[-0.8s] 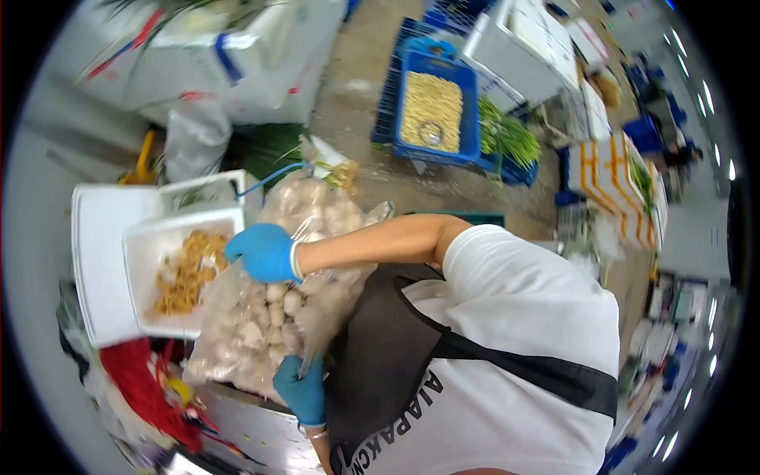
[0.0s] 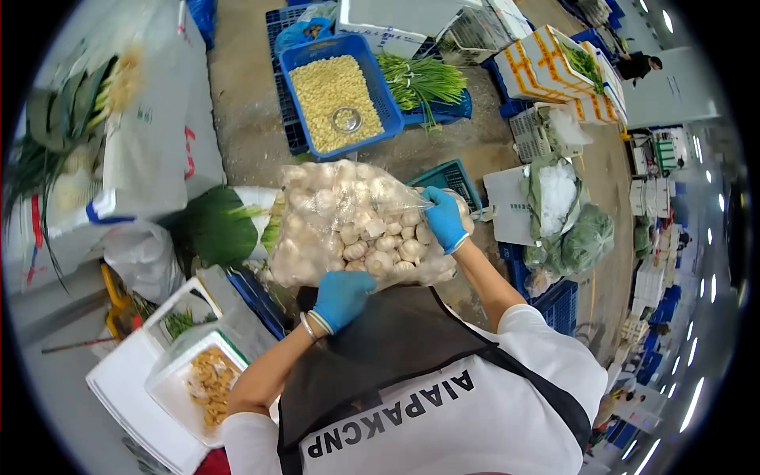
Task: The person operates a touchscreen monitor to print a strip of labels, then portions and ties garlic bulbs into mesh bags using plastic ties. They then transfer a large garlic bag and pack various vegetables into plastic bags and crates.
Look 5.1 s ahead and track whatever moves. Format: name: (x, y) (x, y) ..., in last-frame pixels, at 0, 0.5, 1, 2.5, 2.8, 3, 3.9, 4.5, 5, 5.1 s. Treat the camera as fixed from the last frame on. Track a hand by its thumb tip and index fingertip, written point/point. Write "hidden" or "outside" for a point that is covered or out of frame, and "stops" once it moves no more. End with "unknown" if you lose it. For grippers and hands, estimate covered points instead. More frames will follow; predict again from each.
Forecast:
large clear bag of garlic bulbs: (362, 226) (365, 145) (318, 82) (300, 40) (297, 26) stops
translucent bag of green leaves: hidden hidden (320, 6) (320, 6) (320, 6) (320, 6) outside outside (394, 9) (408, 32)
left hand: (367, 287)/(368, 290) (382, 169)/(376, 165) (300, 67)/(294, 68) (251, 48)/(249, 48) (300, 26)/(298, 13) (300, 31)/(299, 19) (300, 31)/(298, 19) (276, 39)/(276, 40) (246, 151)/(249, 156) (251, 125)/(253, 130)
right hand: (425, 201)/(421, 203) (427, 109)/(421, 105) (360, 40)/(358, 39) (314, 16)/(315, 18) (316, 3)/(321, 9) (316, 5)/(322, 14) outside outside (414, 7)/(406, 10) (423, 35)/(418, 37)

